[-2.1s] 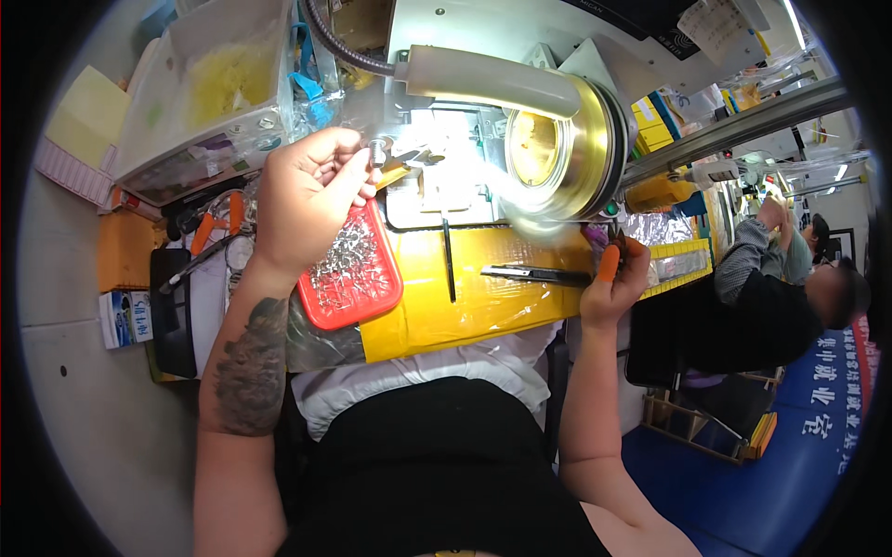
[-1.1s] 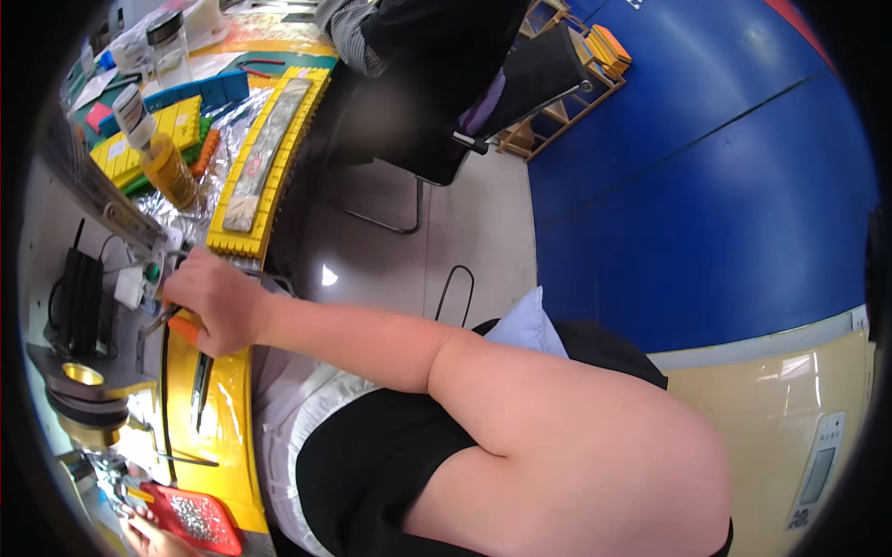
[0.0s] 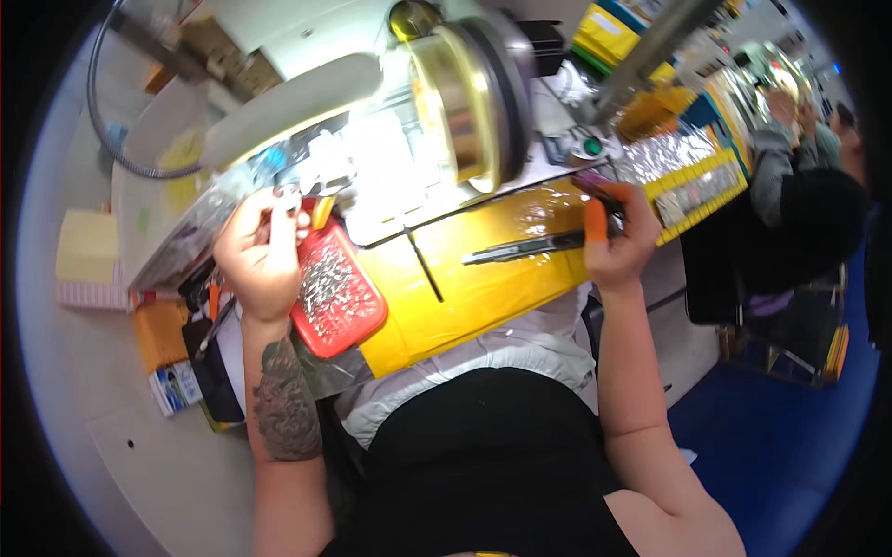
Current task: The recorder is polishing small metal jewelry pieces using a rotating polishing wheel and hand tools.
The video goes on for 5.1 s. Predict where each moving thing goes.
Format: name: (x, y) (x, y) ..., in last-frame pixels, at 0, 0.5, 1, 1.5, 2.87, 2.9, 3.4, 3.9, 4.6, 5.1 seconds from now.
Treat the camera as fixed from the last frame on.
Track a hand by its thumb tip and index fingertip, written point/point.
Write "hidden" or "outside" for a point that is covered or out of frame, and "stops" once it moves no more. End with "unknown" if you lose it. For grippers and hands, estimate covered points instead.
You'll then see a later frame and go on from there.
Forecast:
thread snips: (612, 213) (610, 260) (362, 233) (361, 228) hidden hidden (560, 208) stops
left hand: (286, 202)/(291, 197) (244, 207)/(245, 228) (171, 207)/(197, 223) (199, 212)/(238, 225) (132, 156)/(126, 152) (142, 180)/(133, 174) (326, 219)/(273, 155) (308, 179)/(321, 74) (333, 229)/(318, 215) (351, 219)/(337, 209)
right hand: (595, 201)/(602, 192) (578, 255)/(587, 247) (382, 177)/(330, 216) (363, 173)/(336, 222) (375, 298)/(366, 271) (351, 281)/(342, 251) (324, 177)/(327, 165) (339, 163)/(329, 162) (370, 203)/(364, 211) (387, 195)/(375, 193)

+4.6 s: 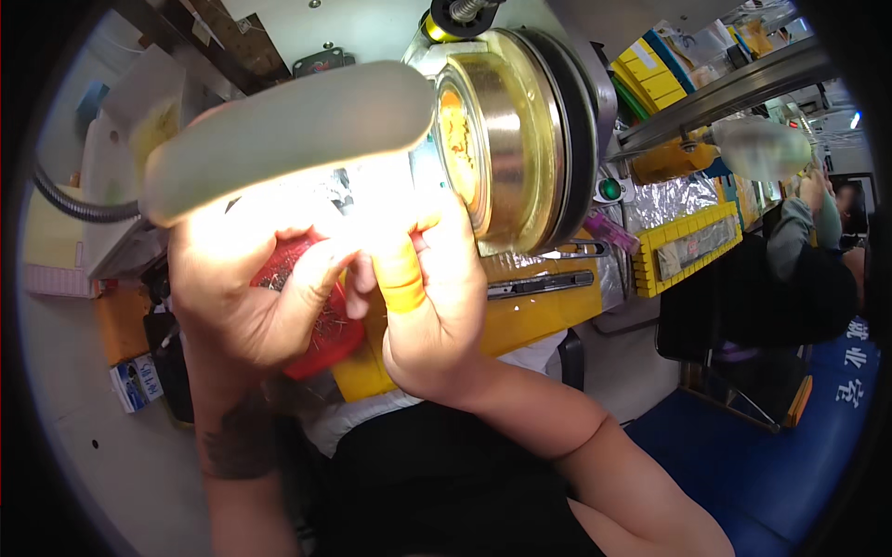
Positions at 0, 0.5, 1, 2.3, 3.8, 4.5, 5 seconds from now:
black utility knife: (537, 285) (537, 285) (537, 285) (537, 285) (549, 289) (575, 359) (538, 361)
small white glue bottle: (742, 131) (742, 131) (742, 131) (559, 188) (741, 140) stops
small metal hook with thin line: (360, 245) (380, 242) (356, 197) (387, 224) (389, 214) (380, 220) (377, 219)
left hand: (328, 255)/(313, 239) (354, 257)/(340, 247) (308, 222)/(320, 206) (357, 228)/(356, 215) (358, 218)/(357, 213) (354, 225)/(359, 218) (348, 224)/(354, 219)
right hand: (379, 240)/(370, 245) (405, 241)/(385, 227) (747, 144)/(772, 148) (624, 224)/(620, 62) (592, 300)/(599, 275) (542, 408)/(554, 322) (471, 332)/(488, 292)

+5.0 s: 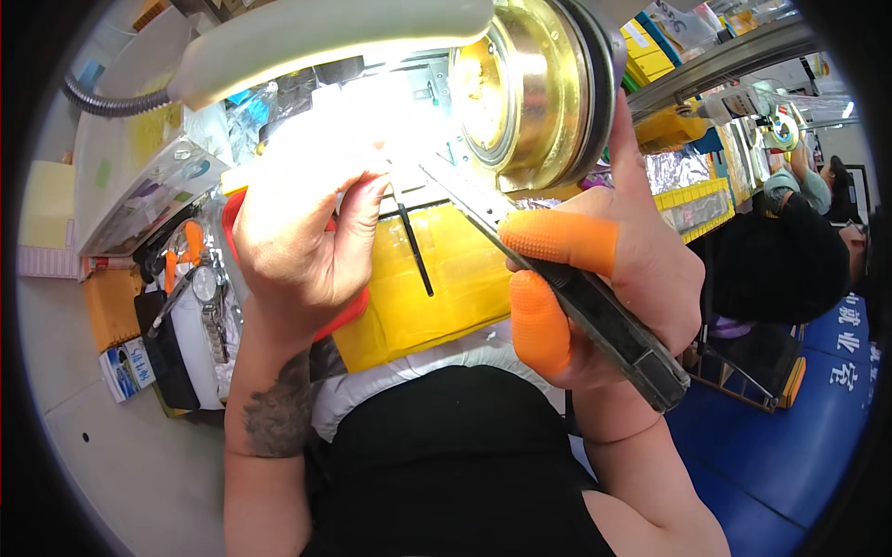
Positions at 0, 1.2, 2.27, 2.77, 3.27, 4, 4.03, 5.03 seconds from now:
black utility knife: (571, 285) (571, 280) (565, 275) (558, 273) (578, 279) (538, 242) stops
small metal hook with thin line: (390, 166) (398, 169) (393, 169) (391, 169) (390, 172) (397, 100) (410, 88) hidden
left hand: (360, 172)/(368, 164) (363, 172)/(371, 161) (358, 175)/(365, 165) (359, 174)/(365, 163) (357, 175)/(363, 163) (389, 109)/(381, 131) (396, 106)/(385, 125) (397, 162)/(375, 162)
right hand: (501, 259)/(514, 222) (490, 272)/(519, 204) (503, 247)/(516, 209) (492, 247)/(508, 204) (522, 274)/(537, 223) (607, 147)/(613, 128) (594, 129)/(598, 112) (564, 119)/(557, 111)

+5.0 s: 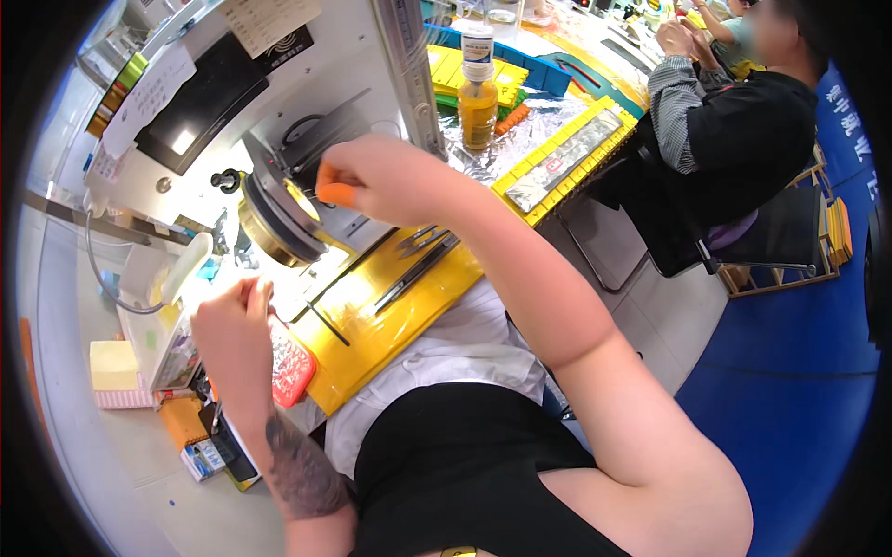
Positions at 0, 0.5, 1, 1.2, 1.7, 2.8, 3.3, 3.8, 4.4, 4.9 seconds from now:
purple lighter: hidden (464, 211) (464, 211) (464, 211) (464, 211) (464, 211) (464, 211) (453, 74) hidden hidden
left hand: (268, 282)/(267, 285) (465, 211)/(451, 134) (482, 196)/(467, 125) (473, 193)/(442, 114) (455, 190)/(427, 111) unknown
right hand: (335, 200)/(336, 195) (593, 163)/(567, 173) outside/(532, 7) unknown

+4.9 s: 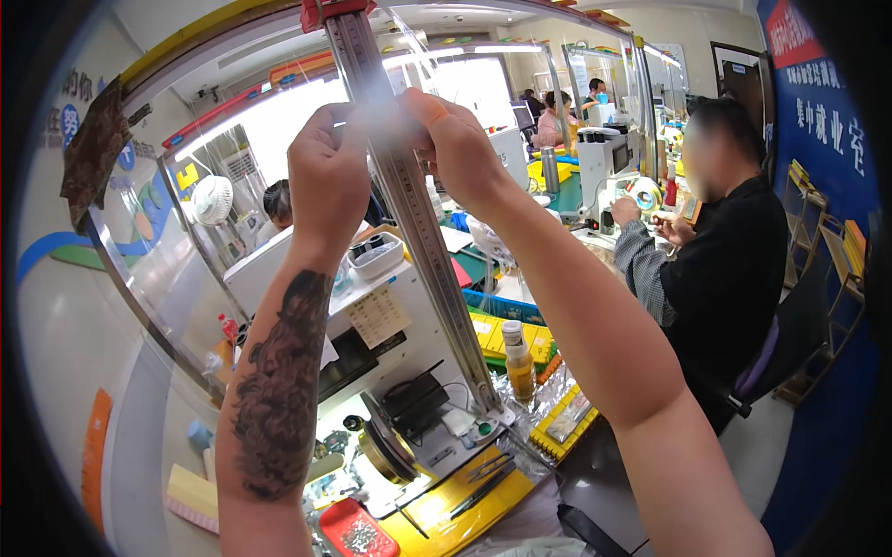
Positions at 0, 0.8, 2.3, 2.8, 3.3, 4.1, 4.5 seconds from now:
purple lighter: (414, 125) (420, 115) (398, 119) (482, 393) (486, 418) (490, 444) (490, 444)
left hand: (364, 109)/(368, 115) (370, 117)/(379, 124) (369, 127)/(375, 137) (358, 133)/(355, 129) (374, 123)/(365, 108) (365, 152)/(368, 163) (383, 159)/(382, 165)
right hand: (412, 95)/(397, 131) (390, 121)/(416, 136) (391, 131)/(404, 127) (488, 393)/(487, 382) (478, 455)/(473, 438) (375, 104)/(370, 118) (384, 99)/(376, 111)

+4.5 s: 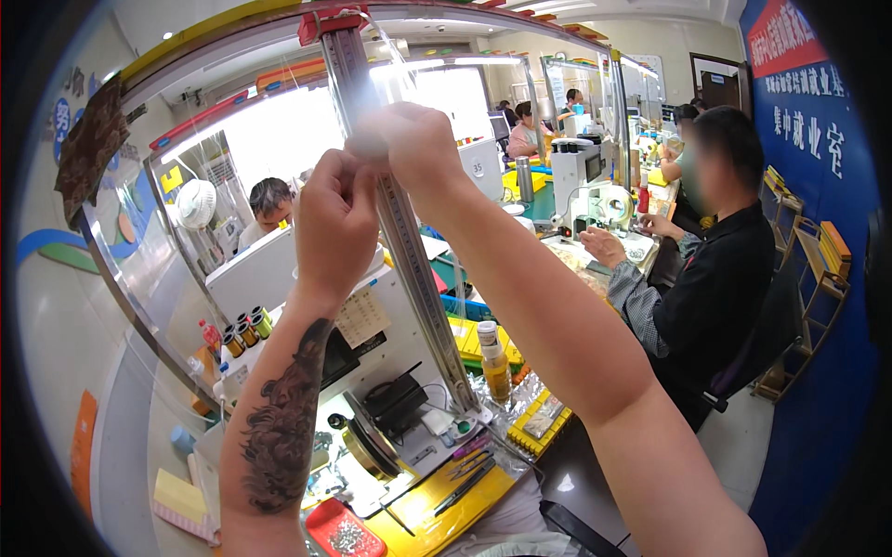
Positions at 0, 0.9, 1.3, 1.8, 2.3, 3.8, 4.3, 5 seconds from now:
left hand: (369, 170)/(368, 176) (527, 513)/(528, 476) (555, 455)/(558, 442) (579, 410)/(583, 380) (576, 411)/(588, 380) (333, 518)/(332, 522) (295, 491)/(290, 494) (340, 538)/(336, 532)
right hand: (372, 113)/(364, 124) (685, 321)/(669, 317) (664, 362)/(657, 361) (590, 392)/(592, 391) (591, 393)/(594, 391) outside (413, 518)/(410, 515) (433, 511)/(430, 509)

